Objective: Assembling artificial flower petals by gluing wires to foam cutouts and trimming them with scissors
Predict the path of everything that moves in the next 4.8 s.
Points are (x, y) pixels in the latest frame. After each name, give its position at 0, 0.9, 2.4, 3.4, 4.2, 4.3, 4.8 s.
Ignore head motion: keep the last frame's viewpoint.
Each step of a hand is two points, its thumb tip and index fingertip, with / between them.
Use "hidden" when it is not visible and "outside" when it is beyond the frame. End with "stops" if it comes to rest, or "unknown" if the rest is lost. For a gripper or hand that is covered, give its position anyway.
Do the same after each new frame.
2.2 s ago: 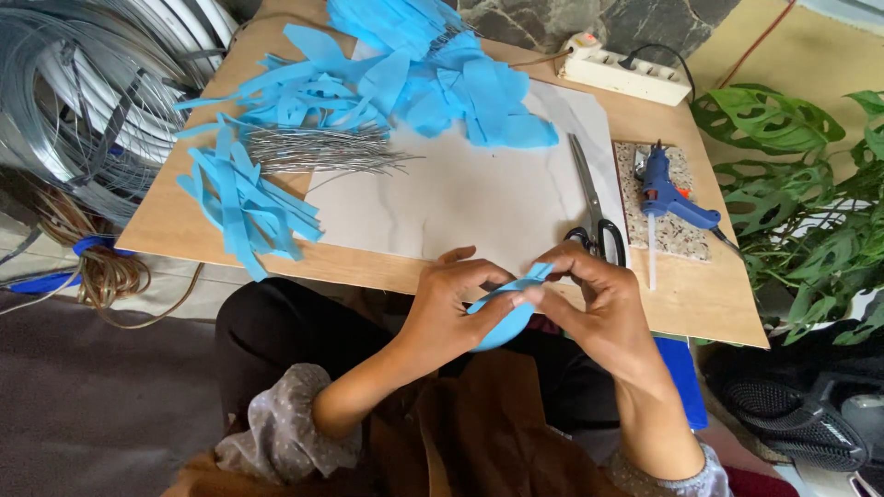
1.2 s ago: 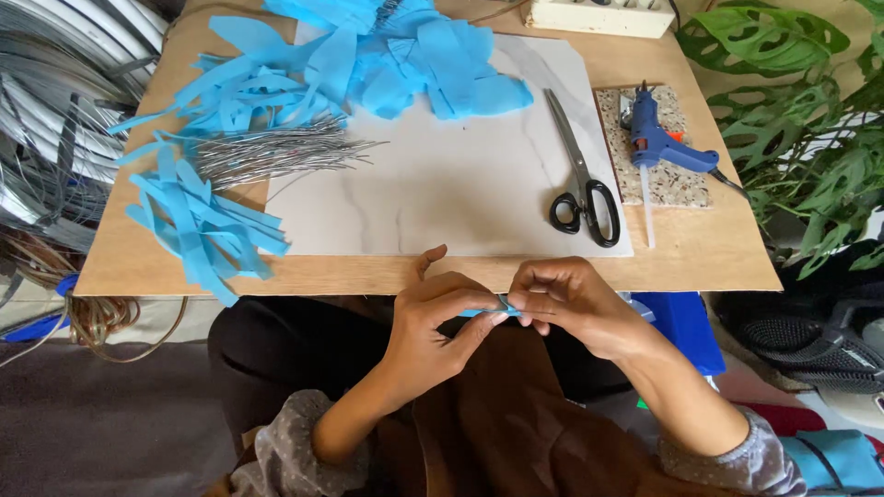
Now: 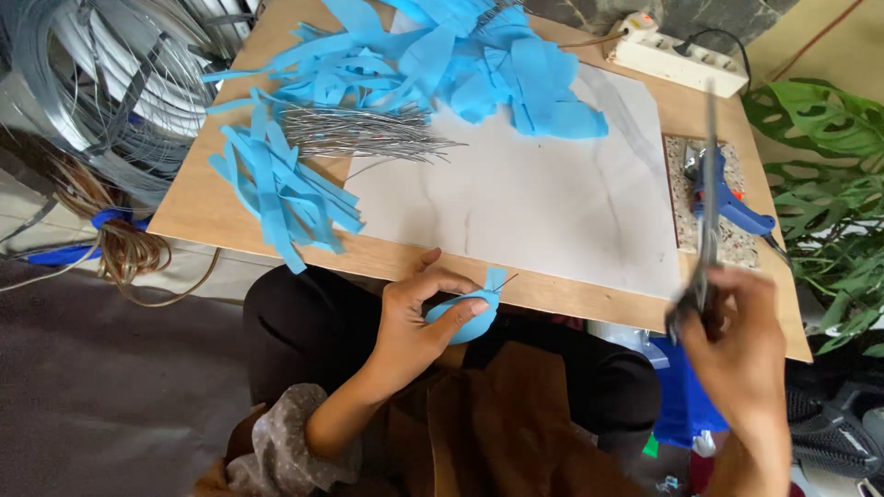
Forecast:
blue foam petal with wire stem: (464, 316) (510, 348) (515, 348) (511, 355) (464, 363) (451, 364) (441, 354)
black-handled scissors: (707, 248) (608, 394) (590, 402) (584, 397) (670, 251) (664, 250) (634, 208)
left hand: (483, 302)/(473, 299) (535, 345)/(508, 321) (542, 351)/(509, 252) (537, 353)/(517, 271) (486, 314)/(487, 310) (475, 309)/(476, 309) (450, 299)/(451, 304)
right hand: (678, 319)/(712, 281) (684, 477)/(589, 415) (649, 487)/(570, 404) (637, 480)/(564, 403) (659, 309)/(678, 261) (650, 303)/(672, 257) (630, 249)/(641, 214)

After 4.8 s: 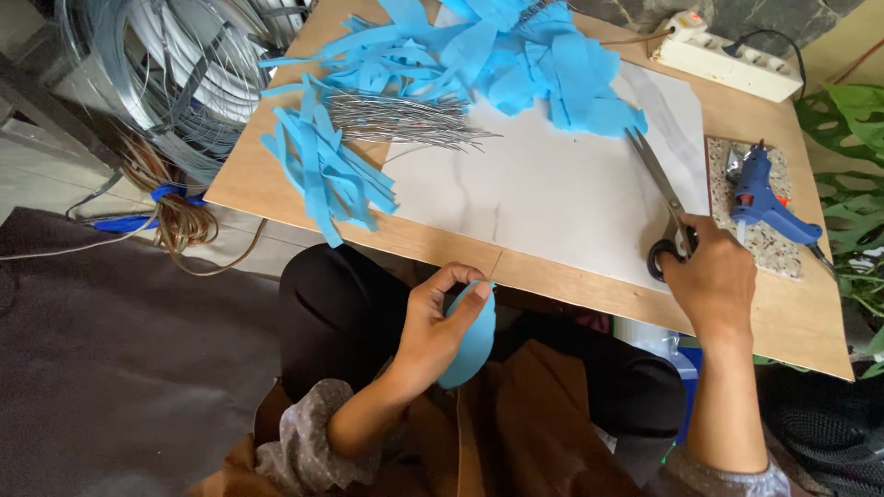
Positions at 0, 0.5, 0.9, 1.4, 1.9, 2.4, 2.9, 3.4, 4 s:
blue foam petal with wire stem: (471, 338) (480, 321) (507, 332) (528, 318) (544, 206) outside hidden hidden hidden
black-handled scissors: (675, 211) (672, 198) (699, 204) (689, 218) stops
left hand: (484, 285)/(484, 291) (491, 286)/(485, 265) (512, 284)/(503, 259) (538, 288)/(523, 245) (504, 259)/(479, 201) (463, 207)/(448, 183) (479, 211)/(474, 185) (476, 215)/(478, 195) (470, 215)/(473, 197)
right hand: (669, 254)/(683, 219) (667, 236)/(675, 208) (679, 236)/(688, 237) (620, 252)/(636, 199) (628, 169)/(605, 171) outside (609, 12)/(615, 16) (567, 79)/(574, 84) (653, 53)/(647, 55)

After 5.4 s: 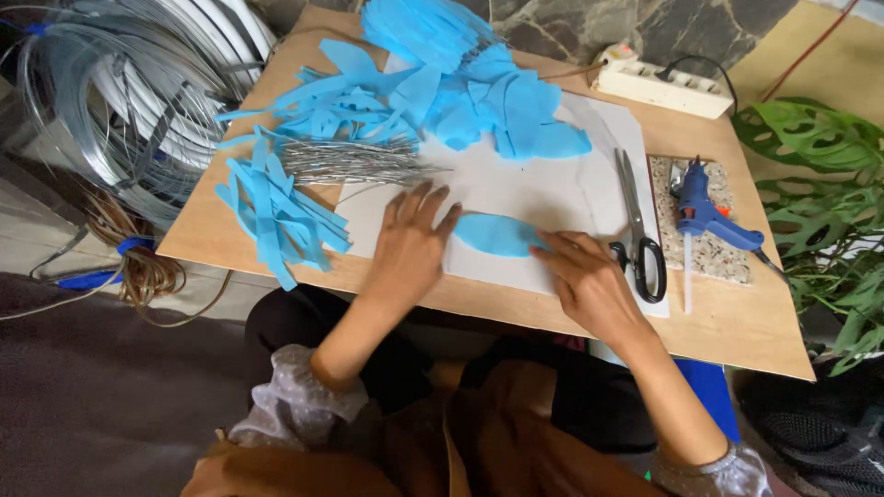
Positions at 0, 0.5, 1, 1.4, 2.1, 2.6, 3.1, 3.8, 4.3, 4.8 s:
thin metal wire: hidden hidden hidden hidden hidden (356, 202) (454, 277) stops
left hand: (439, 237)/(460, 216) (493, 294)/(481, 246) (404, 350)/(403, 317) (374, 347)/(374, 323) (351, 343)/(356, 322) (304, 230)/(303, 200) (434, 264)/(445, 264) (445, 264)/(456, 271) (441, 258)/(451, 267) (439, 258)/(449, 269)
right hand: (562, 269)/(529, 254) (508, 268)/(504, 240) (348, 156)/(344, 151) (358, 139)/(347, 137) (358, 133)/(350, 133) (377, 194)/(381, 195) (482, 302)/(476, 292) (490, 311)/(483, 310) (496, 312)/(493, 306) (493, 314)/(491, 308)

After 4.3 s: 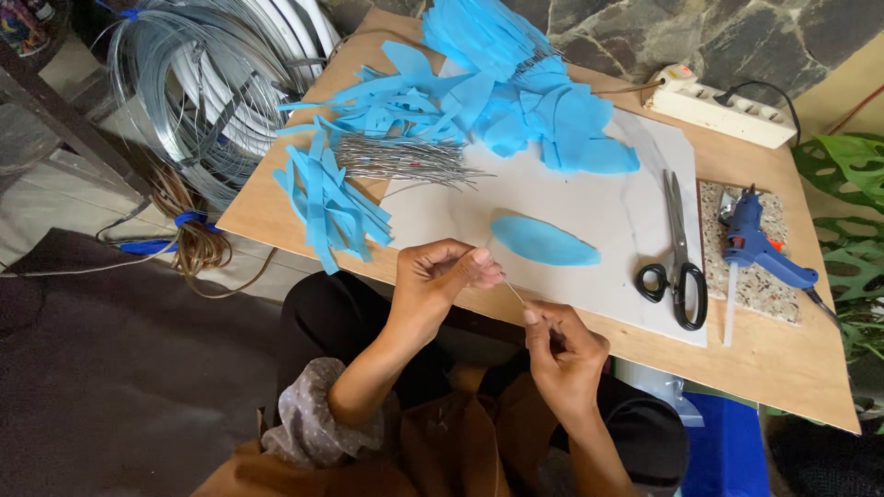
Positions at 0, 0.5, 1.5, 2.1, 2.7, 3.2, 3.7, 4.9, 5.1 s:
left hand: (485, 254)/(492, 265) (482, 254)/(490, 266) (483, 251)/(485, 243) (500, 268)/(499, 259) (507, 274)/(509, 262) (499, 269)/(503, 255) (484, 260)/(487, 248) (510, 300)/(507, 284) (507, 300)/(502, 286)
right hand: (530, 314)/(528, 308) (528, 316)/(525, 310) (520, 314)/(521, 304) (522, 319)/(520, 310) (530, 327)/(525, 320) (525, 332)/(523, 323) (524, 340)/(518, 331) (531, 335)/(526, 326) (530, 333)/(524, 325)

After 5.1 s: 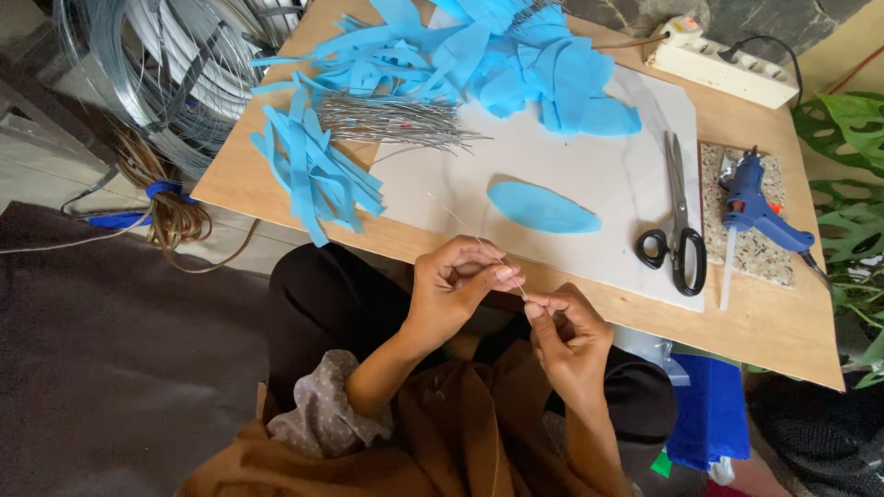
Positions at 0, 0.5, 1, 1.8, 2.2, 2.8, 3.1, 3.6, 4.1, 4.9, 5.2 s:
thin metal wire: (485, 244) (495, 259) (593, 248) (537, 220) (540, 225) stops
blue hot glue gun: (750, 207) (750, 207) (750, 207) (750, 207) (750, 207) (750, 207) (750, 207) (750, 207) (750, 207) (750, 206) (862, 188)
left hand: (510, 270)/(504, 255) (519, 279)/(508, 246) (539, 258)/(545, 219) (523, 239)/(524, 207) (527, 236)/(521, 202) (528, 238)/(527, 202) (526, 239)/(534, 203) (527, 241)/(536, 204) (533, 249)/(538, 210) stops
right hand: (532, 303)/(527, 296) (529, 300)/(527, 294) (619, 279)/(619, 270) (574, 266)/(569, 252) (574, 269)/(567, 254) (576, 270)/(567, 257) (577, 271)/(566, 260) (585, 279)/(580, 274) (590, 292)/(588, 268) (764, 241)/(778, 200) (824, 202)/(860, 196)

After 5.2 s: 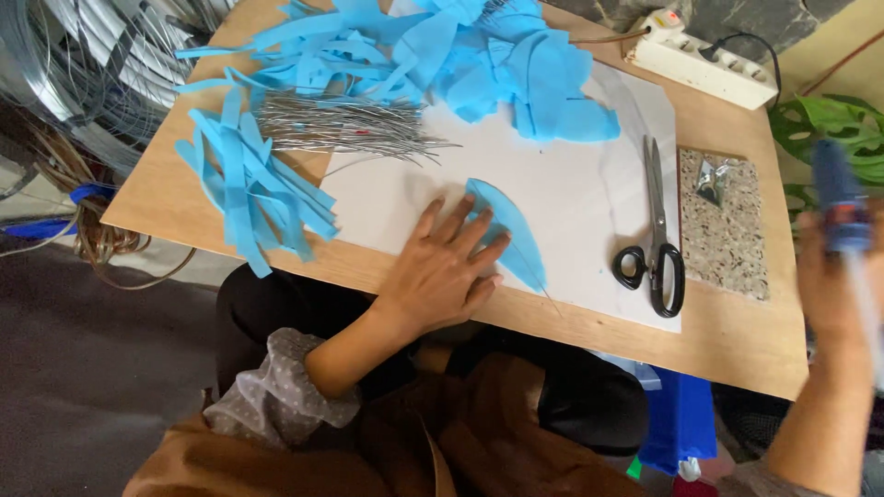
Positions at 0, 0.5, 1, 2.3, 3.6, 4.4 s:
blue hot glue gun: (843, 207) (583, 177) (543, 169) (559, 188) (573, 207) (579, 217)
right hand: (803, 220)/(839, 215) (573, 201)/(594, 208) (528, 184)/(570, 205) (543, 207)/(592, 228) (558, 227)/(622, 261) (564, 236)/(626, 260)

